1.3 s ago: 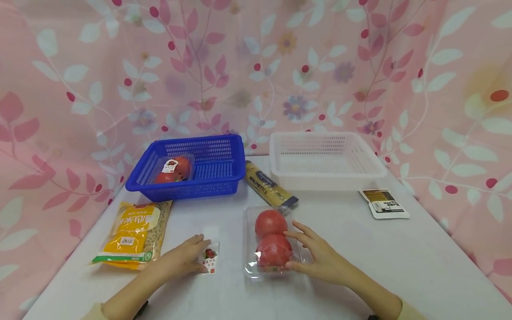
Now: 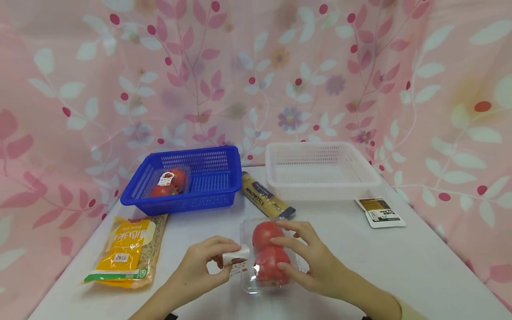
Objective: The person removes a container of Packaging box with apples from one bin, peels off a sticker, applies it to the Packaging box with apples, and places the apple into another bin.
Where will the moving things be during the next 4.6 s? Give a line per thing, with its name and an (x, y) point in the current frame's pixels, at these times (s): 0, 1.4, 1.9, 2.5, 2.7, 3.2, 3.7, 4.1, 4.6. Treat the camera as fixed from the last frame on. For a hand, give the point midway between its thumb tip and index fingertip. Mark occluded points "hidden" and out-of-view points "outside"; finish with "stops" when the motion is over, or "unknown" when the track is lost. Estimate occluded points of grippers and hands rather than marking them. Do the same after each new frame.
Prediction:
printed fruit label sticker: (237, 265) (266, 249) (261, 234) (278, 234) (273, 232) (271, 233) (272, 237) stops
white sticker backing strip: (236, 260) (261, 241) (245, 230) (214, 246) (211, 256) (202, 264) (203, 260) stops
left hand: (234, 261) (257, 241) (230, 223) (213, 238) (214, 244) (206, 250) (247, 240) (271, 257) (266, 265)
right hand: (271, 255) (262, 234) (270, 242) (275, 229) (273, 223) (270, 225) (269, 229) (269, 231) (269, 233)

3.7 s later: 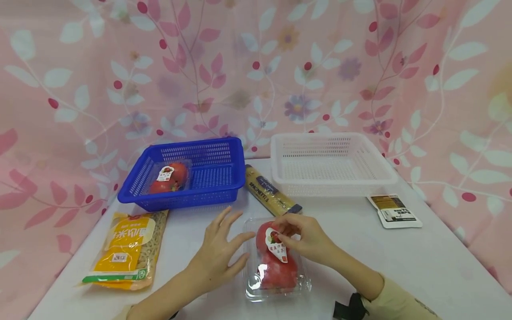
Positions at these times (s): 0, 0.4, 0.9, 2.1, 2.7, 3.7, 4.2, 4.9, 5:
clear plastic box of red fruit: (276, 258) (276, 258) (276, 258) (276, 258) (276, 258) (276, 258) (276, 258) (267, 259) (265, 257)
printed fruit label sticker: (276, 245) (275, 245) (275, 248) (276, 250) (277, 250) (276, 251) (276, 251) (267, 250) (264, 248)
left hand: (249, 246) (275, 265) (270, 273) (269, 283) (279, 279) (251, 278) (253, 276) (246, 274) (243, 272)
right hand: (274, 235) (273, 236) (273, 238) (272, 231) (267, 233) (279, 254) (287, 249) (277, 259) (274, 257)

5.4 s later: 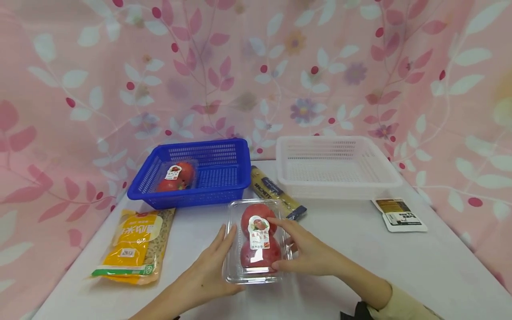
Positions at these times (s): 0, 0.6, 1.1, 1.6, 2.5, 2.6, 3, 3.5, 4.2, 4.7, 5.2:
clear plastic box of red fruit: (258, 241) (244, 218) (231, 199) (219, 169) (219, 159) (218, 162) (219, 167) (219, 170) stops
printed fruit label sticker: (258, 233) (248, 213) (235, 191) (220, 161) (217, 151) (217, 152) (217, 157) (218, 160) (219, 166) stops
left hand: (239, 256) (229, 236) (220, 215) (208, 182) (208, 164) (208, 165) unknown
right hand: (268, 243) (249, 223) (236, 202) (220, 172) (217, 160) (217, 162) (219, 166) (219, 170) (219, 175) (219, 177) (224, 174)

